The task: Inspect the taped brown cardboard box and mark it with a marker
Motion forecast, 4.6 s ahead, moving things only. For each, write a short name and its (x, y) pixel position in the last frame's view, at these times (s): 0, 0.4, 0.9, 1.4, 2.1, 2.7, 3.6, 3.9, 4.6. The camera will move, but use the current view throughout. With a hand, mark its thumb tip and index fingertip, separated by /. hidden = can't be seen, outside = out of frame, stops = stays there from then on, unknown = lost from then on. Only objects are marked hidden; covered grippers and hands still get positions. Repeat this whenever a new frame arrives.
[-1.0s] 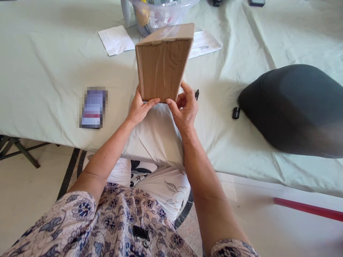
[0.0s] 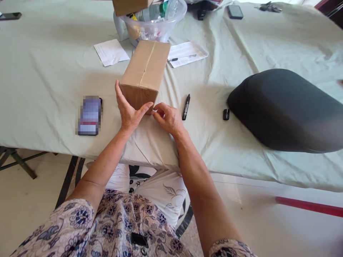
taped brown cardboard box: (146, 73) (150, 74) (164, 72) (174, 79) (177, 75) (168, 65) (155, 65) (156, 65) (160, 60)
left hand: (153, 105)/(116, 78) (164, 110)/(141, 83) (166, 112)/(144, 86) (157, 120)/(145, 94) (143, 113)/(126, 80) (135, 95)/(127, 87) (129, 90)/(127, 89) (123, 89)/(131, 87) (118, 85)/(140, 87)
right hand: (153, 111)/(155, 111) (154, 109)/(160, 84) (158, 111)/(165, 98) (202, 93)/(202, 76) (214, 89)/(203, 86) (180, 96)/(182, 83) (154, 114)/(171, 82) (152, 115)/(167, 84) (153, 117)/(161, 90)

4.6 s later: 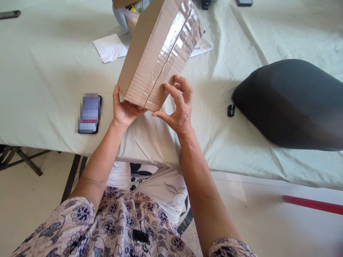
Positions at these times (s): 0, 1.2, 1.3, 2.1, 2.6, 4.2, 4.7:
taped brown cardboard box: (159, 54) (160, 71) (163, 69) (166, 72) (166, 69) (164, 71) (159, 72)
left hand: (116, 82)/(139, 84) (115, 82)/(126, 73) (117, 83)/(127, 75) (128, 86)/(138, 86) (119, 82)/(136, 84) (159, 108)/(142, 81) (154, 105)/(141, 83)
right hand: (153, 115)/(161, 86) (191, 92)/(188, 81) (197, 90)/(189, 83) (206, 87)/(192, 87) (201, 85)/(197, 76) (182, 94)/(187, 65) (174, 84)/(192, 58)

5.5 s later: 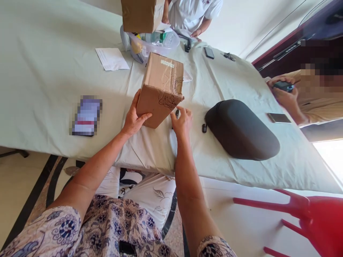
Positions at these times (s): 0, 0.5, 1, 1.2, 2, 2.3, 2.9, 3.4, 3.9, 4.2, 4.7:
taped brown cardboard box: (160, 89) (162, 88) (162, 88) (162, 88) (161, 89) (161, 87) (174, 91) stops
black marker: (177, 114) (184, 112) (191, 120) (184, 120) (215, 126) (198, 104) (179, 112) (183, 112) stops
smartphone with lit timer screen: (86, 116) (86, 116) (86, 116) (86, 116) (86, 116) (86, 116) (86, 116) (86, 116) (94, 118) (100, 120) (131, 129)
left hand: (153, 114)/(141, 90) (153, 115)/(140, 89) (153, 115)/(140, 89) (152, 115)/(140, 89) (151, 114)/(139, 90) (150, 113)/(138, 89) (138, 108)/(132, 86) (72, 111)/(68, 109) (86, 113)/(86, 115) (94, 118)/(92, 114) (121, 131)/(113, 123)
right hand: (172, 112)/(175, 108) (186, 112)/(183, 105) (178, 120)/(178, 108) (173, 121)/(172, 111) (213, 119)/(200, 117) (192, 101)/(190, 99) (167, 115)/(173, 108) (169, 112)/(175, 106) (182, 107)/(184, 104) (199, 104)/(190, 106) (168, 151)/(149, 137)

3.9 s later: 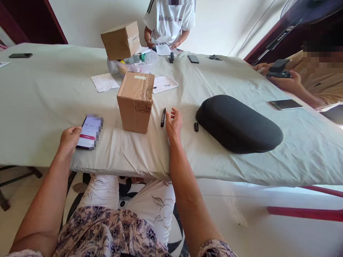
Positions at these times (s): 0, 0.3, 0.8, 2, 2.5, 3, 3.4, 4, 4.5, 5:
taped brown cardboard box: (136, 101) (136, 101) (136, 101) (136, 101) (136, 101) (136, 101) (132, 100) (129, 97) (126, 99) (123, 102)
smartphone with lit timer screen: (89, 132) (94, 134) (113, 136) (131, 115) (84, 127) stops
left hand: (82, 129)/(83, 130) (88, 132)/(87, 129) (102, 138)/(99, 133) (118, 119)/(115, 117) (75, 126)/(73, 126) (79, 124)/(78, 123) (130, 126)/(126, 112) (140, 122)/(142, 124) (122, 117)/(121, 112) (123, 113)/(114, 109)
right hand: (167, 112)/(171, 109) (178, 107)/(173, 109) (150, 152)/(135, 142) (151, 147)/(139, 137) (164, 110)/(162, 112) (153, 116)/(151, 115) (147, 122)/(148, 114) (154, 117)/(153, 108) (150, 120)/(148, 111) (151, 120)/(150, 116)

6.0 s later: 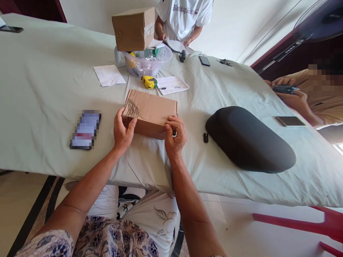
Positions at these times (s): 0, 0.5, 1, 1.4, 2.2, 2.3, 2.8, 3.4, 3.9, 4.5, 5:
taped brown cardboard box: (150, 114) (143, 112) (141, 109) (143, 108) (150, 109) (150, 108) (149, 108) (138, 98) (130, 102) (150, 100) (158, 112)
left hand: (136, 119)/(124, 108) (120, 113)/(114, 108) (128, 115)/(115, 109) (131, 120)/(116, 108) (141, 127)/(120, 107) (139, 126)/(120, 106) (143, 128)/(119, 108) (124, 119)/(112, 103) (124, 121)/(98, 97) (147, 132)/(123, 103) (148, 137)/(137, 108)
right hand: (167, 125)/(166, 125) (165, 125)/(168, 120) (154, 132)/(160, 118) (156, 132)/(159, 123) (151, 129)/(174, 116) (153, 129)/(171, 117) (148, 130)/(170, 118) (158, 126)/(168, 116) (149, 133)/(155, 126) (148, 135)/(150, 127) (175, 130)/(176, 113)

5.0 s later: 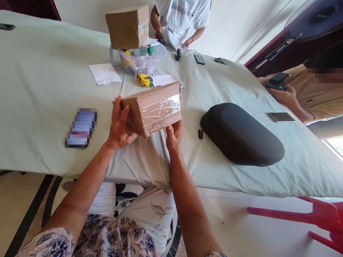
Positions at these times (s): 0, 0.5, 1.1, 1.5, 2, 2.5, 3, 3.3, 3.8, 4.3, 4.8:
taped brown cardboard box: (153, 109) (147, 109) (148, 100) (144, 99) (144, 97) (143, 97) (142, 96) (144, 96) (148, 99) (133, 104) (133, 112)
left hand: (143, 134)/(132, 106) (136, 132)/(116, 99) (125, 120)/(122, 103) (131, 116)/(121, 101) (134, 126)/(118, 102) (140, 128)/(118, 101) (129, 115)/(116, 105) (123, 114)/(115, 105) (128, 119)/(122, 107) (118, 113)/(104, 101) (120, 114)/(111, 107)
right hand: (169, 126)/(171, 110) (171, 127)/(162, 118) (163, 124)/(163, 118) (154, 124)/(155, 124) (151, 131)/(152, 131) (142, 128)/(154, 126) (146, 126)/(150, 130) (143, 128)/(145, 133) (176, 120)/(185, 108) (165, 119)/(164, 123) (151, 127)/(156, 127)

